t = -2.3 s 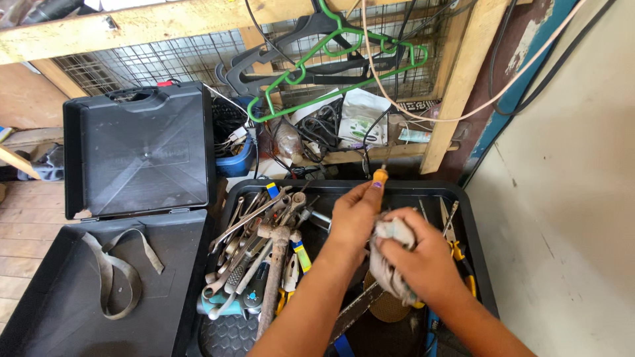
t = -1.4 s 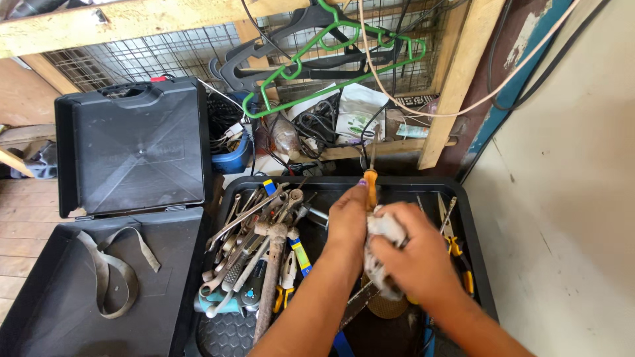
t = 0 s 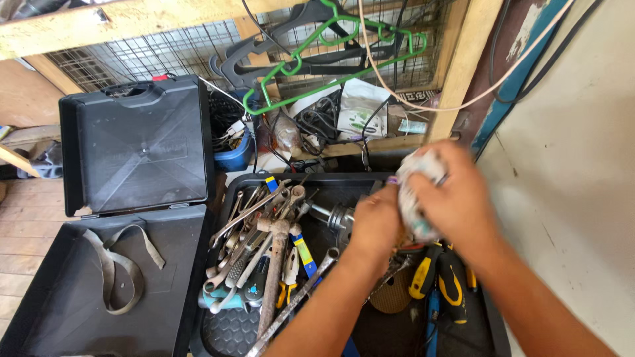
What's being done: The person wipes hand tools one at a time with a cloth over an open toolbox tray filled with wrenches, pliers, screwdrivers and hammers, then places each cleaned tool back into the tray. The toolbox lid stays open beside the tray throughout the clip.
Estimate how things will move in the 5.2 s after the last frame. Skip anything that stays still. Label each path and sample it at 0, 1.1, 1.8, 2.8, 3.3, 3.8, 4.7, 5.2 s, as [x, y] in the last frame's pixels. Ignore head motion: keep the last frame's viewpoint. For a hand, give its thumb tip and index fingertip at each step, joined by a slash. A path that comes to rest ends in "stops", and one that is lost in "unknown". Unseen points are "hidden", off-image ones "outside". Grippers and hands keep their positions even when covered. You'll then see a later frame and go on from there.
stained white and blue cloth: [417, 193] [440, 167] [401, 248] [414, 265] [427, 258] [413, 265] [402, 250] [431, 219]
orange-handled screwdriver: [402, 203] [422, 206] [380, 188] [378, 214] [401, 252] [407, 291] stops
long combination wrench: [293, 305] [293, 305] [293, 305] [293, 305] [293, 305] [283, 318] [402, 200] [448, 184]
left hand: [397, 185]/[415, 198] [412, 197]/[436, 211] [366, 179]/[388, 191] [379, 210]/[376, 218] [406, 249]/[391, 240] [345, 256]/[328, 237] [405, 181]/[393, 182] [394, 187]/[391, 217]
right hand: [415, 177]/[421, 154] [439, 149]/[449, 136] [392, 231]/[389, 210] [408, 244]/[405, 233] [421, 239]/[420, 229] [405, 247]/[405, 237] [400, 212]/[392, 210] [441, 185]/[426, 185]

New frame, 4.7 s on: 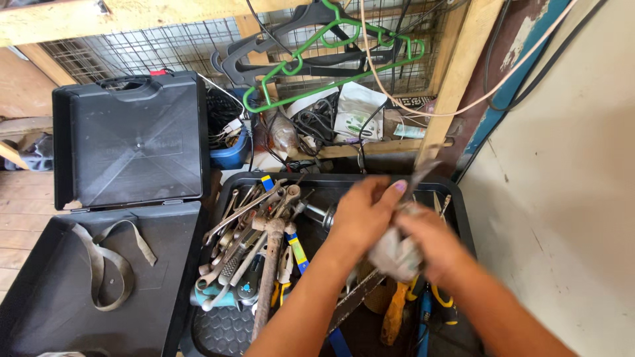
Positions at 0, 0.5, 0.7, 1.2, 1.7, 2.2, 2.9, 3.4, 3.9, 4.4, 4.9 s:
stained white and blue cloth: [395, 253] [423, 223] [415, 234] [483, 188] [409, 230] [468, 189] [483, 174] [417, 237] [456, 186] [444, 232] [394, 251]
long combination wrench: [397, 198] [439, 185] [422, 198] [428, 184] [414, 189] [419, 181] [422, 171] [390, 243] [375, 211] [386, 226] [360, 204]
left hand: [399, 185]/[388, 186] [389, 191]/[385, 221] [393, 201]/[387, 224] [359, 196]/[363, 227] [379, 188]/[384, 215] [362, 186]/[363, 216] [355, 182]/[355, 213] [404, 236]/[404, 257] [383, 199]/[396, 233] [397, 214]/[391, 244] [351, 177]/[370, 197]
right hand: [393, 215]/[386, 214] [433, 190]/[419, 190] [422, 199]/[410, 200] [502, 154]/[490, 156] [407, 197]/[398, 202] [475, 154]/[470, 160] [493, 140]/[489, 144] [413, 203]/[407, 208] [461, 159]/[466, 154] [419, 194]/[417, 196] [387, 213]/[384, 200]

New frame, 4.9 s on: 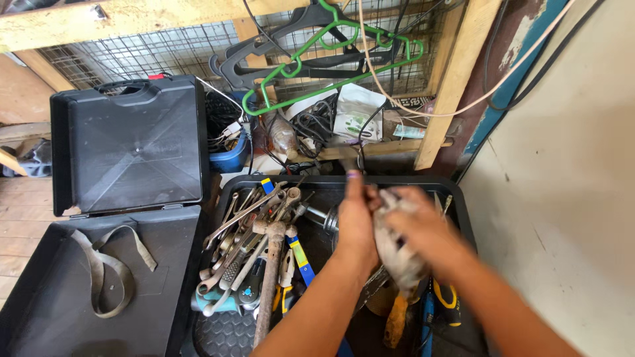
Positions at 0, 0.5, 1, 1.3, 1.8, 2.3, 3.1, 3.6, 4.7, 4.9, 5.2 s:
stained white and blue cloth: [397, 250] [394, 293] [400, 273] [400, 253] [397, 279] [415, 232] [436, 225] [456, 226] [453, 225] [462, 233] [452, 238]
long combination wrench: [365, 203] [334, 203] [335, 190] [336, 179] [353, 170] [390, 198] [401, 214] [397, 220] [392, 211] [387, 212] [378, 206]
left hand: [353, 176]/[372, 195] [297, 153]/[319, 178] [302, 153]/[325, 163] [310, 148]/[327, 152] [342, 145]/[359, 153] [393, 196]/[401, 201] [404, 214]/[400, 232] [391, 221]/[397, 235] [406, 218]/[393, 233] [396, 221]/[383, 223] [386, 215]/[384, 206]
right hand: [389, 211]/[386, 199] [358, 274]/[363, 274] [371, 243]/[371, 243] [381, 227]/[382, 218] [371, 241]/[365, 243] [401, 197]/[394, 188] [438, 187]/[429, 192] [454, 182]/[450, 179] [465, 168]/[452, 176] [466, 174]/[449, 188] [462, 176]/[444, 190]

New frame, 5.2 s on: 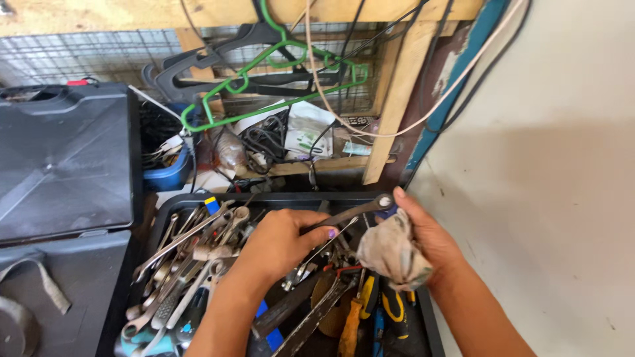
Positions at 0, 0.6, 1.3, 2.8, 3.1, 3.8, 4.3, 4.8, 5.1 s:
stained white and blue cloth: [392, 251] [392, 244] [390, 247] [362, 224] [348, 227] [349, 223] [356, 231] [367, 245] [357, 266]
long combination wrench: [322, 224] [347, 223] [320, 208] [327, 205] [317, 200] [319, 203] [330, 202] [334, 237] [332, 237]
left hand: [330, 234]/[328, 223] [351, 226]/[355, 246] [324, 216]/[322, 223] [338, 186]/[354, 195] [326, 188]/[341, 196] [327, 189]/[341, 197] [340, 186]/[353, 201] [342, 209]/[354, 217] [335, 219]/[348, 234]
right hand: [398, 192]/[383, 205] [400, 190]/[393, 197] [385, 193]/[380, 193] [587, 141]/[565, 144] unknown

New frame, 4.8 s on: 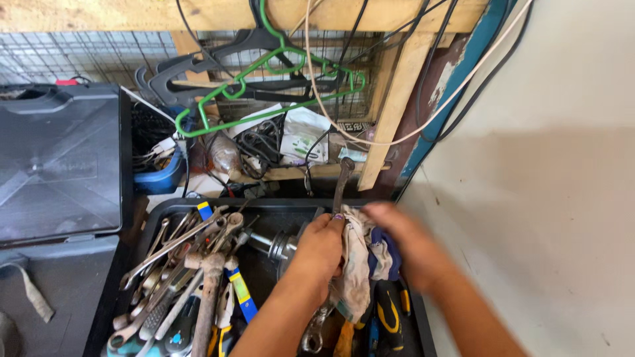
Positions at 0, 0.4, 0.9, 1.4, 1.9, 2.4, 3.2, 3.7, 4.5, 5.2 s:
stained white and blue cloth: [363, 258] [352, 278] [360, 251] [374, 268] [320, 288] [314, 325] [407, 247] [408, 247] [345, 262] [333, 268]
long combination wrench: [329, 248] [328, 248] [342, 248] [335, 244] [281, 213] [318, 208] [305, 243] [320, 268] hidden hidden
rusty ball-peen hammer: [205, 310] [205, 310] [205, 310] [205, 310] [205, 310] [205, 310] [205, 310] [205, 310] [205, 310] [199, 292]
left hand: [339, 220]/[351, 228] [332, 229]/[344, 245] [347, 239]/[352, 256] [336, 240]/[332, 272] [277, 186]/[292, 205] [322, 205]/[336, 200] [316, 245]/[319, 225] [335, 264]/[331, 253] [272, 240]/[265, 233] [217, 249]/[207, 240]
right hand: [388, 207]/[371, 211] [349, 230]/[341, 235] [369, 210]/[364, 213] [382, 212]/[370, 217] [316, 271]/[315, 231] [300, 294]/[294, 285] [427, 217]/[419, 217] [428, 217]/[420, 216] [355, 228]/[346, 230] [337, 235]/[328, 236]

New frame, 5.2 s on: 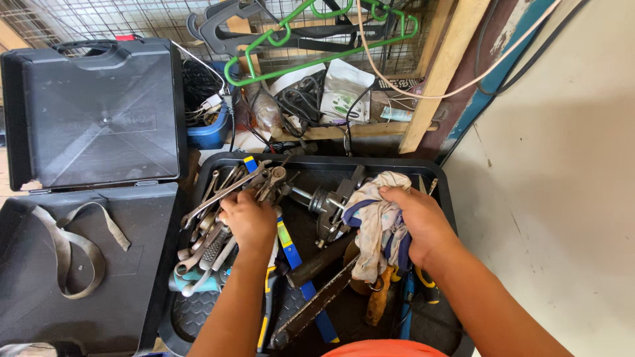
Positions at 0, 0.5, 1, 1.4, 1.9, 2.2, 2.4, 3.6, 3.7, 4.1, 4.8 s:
stained white and blue cloth: [378, 223] [339, 238] [378, 221] [393, 214] [384, 274] [435, 220] [433, 221] [381, 229] [380, 229] [380, 229] [386, 207]
rusty ball-peen hammer: [250, 238] [300, 232] [338, 218] [354, 225] [357, 230] [353, 246] [355, 245] [341, 254] stops
L-shaped socket wrench: [227, 248] [227, 248] [227, 248] [227, 248] [227, 248] [227, 248] [227, 248] [226, 231] [226, 232] [247, 219] [343, 217]
left hand: [264, 203]/[254, 195] [317, 195]/[316, 184] [363, 173]/[356, 184] [361, 176]/[367, 196] [363, 186]/[353, 200] [369, 217]/[350, 216] [366, 222]/[348, 222] [262, 198]/[259, 191] [261, 194]/[255, 190] [284, 199]/[274, 189] [375, 188]/[381, 186]
right hand: [383, 190]/[374, 192] [338, 212]/[334, 202] [386, 173]/[375, 180] [400, 181]/[384, 187] [367, 236]/[370, 245] [440, 178]/[433, 186] [435, 177]/[428, 184] [376, 195]/[370, 203] [376, 195]/[369, 204] [374, 196]/[367, 203] [393, 173]/[385, 175]

